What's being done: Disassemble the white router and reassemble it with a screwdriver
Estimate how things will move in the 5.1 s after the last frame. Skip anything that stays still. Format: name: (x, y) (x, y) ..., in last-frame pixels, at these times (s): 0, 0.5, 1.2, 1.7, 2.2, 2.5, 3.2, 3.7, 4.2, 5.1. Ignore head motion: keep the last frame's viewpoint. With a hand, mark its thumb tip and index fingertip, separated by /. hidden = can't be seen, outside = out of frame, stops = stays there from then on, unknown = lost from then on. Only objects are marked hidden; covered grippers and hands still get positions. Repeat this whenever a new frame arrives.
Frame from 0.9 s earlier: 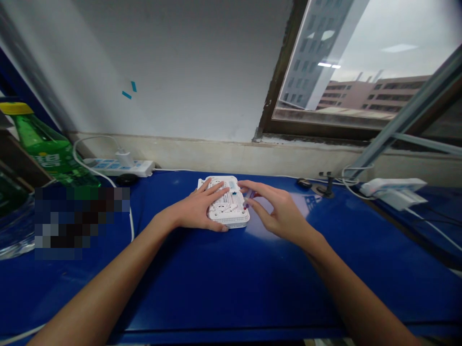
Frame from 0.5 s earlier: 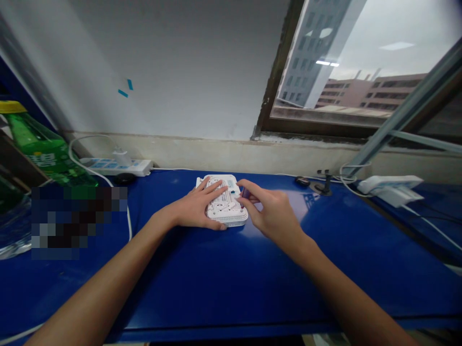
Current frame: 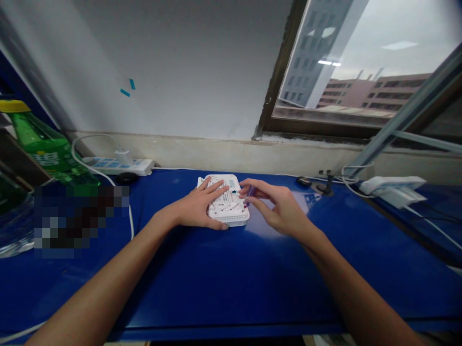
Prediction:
white router: (224, 200) (224, 200) (224, 200) (223, 200) (224, 200) (224, 200) (224, 200) (220, 207) (215, 205) (212, 197)
small purple screwdriver: (249, 195) (251, 195) (251, 194) (246, 194) (248, 196) (247, 196) (252, 193) (275, 182) (259, 202) (256, 191)
right hand: (249, 198)/(239, 184) (244, 196)/(243, 182) (242, 199)/(242, 182) (245, 200)/(238, 186) (246, 202)/(239, 188) (243, 203)/(239, 189) (242, 201)/(248, 199) (265, 185)/(268, 182) (256, 204)/(253, 203) (257, 198)/(255, 190)

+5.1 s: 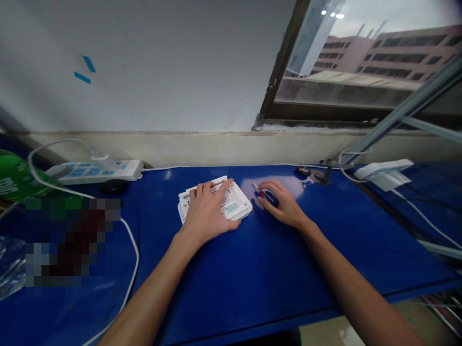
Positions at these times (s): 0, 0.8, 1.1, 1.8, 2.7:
white router: (214, 204) (221, 197) (225, 194) (228, 205) (229, 204)
right hand: (261, 199)/(258, 190) (242, 235)/(239, 181) (242, 240)/(240, 184) (249, 235)/(241, 194) (261, 194)/(256, 184)

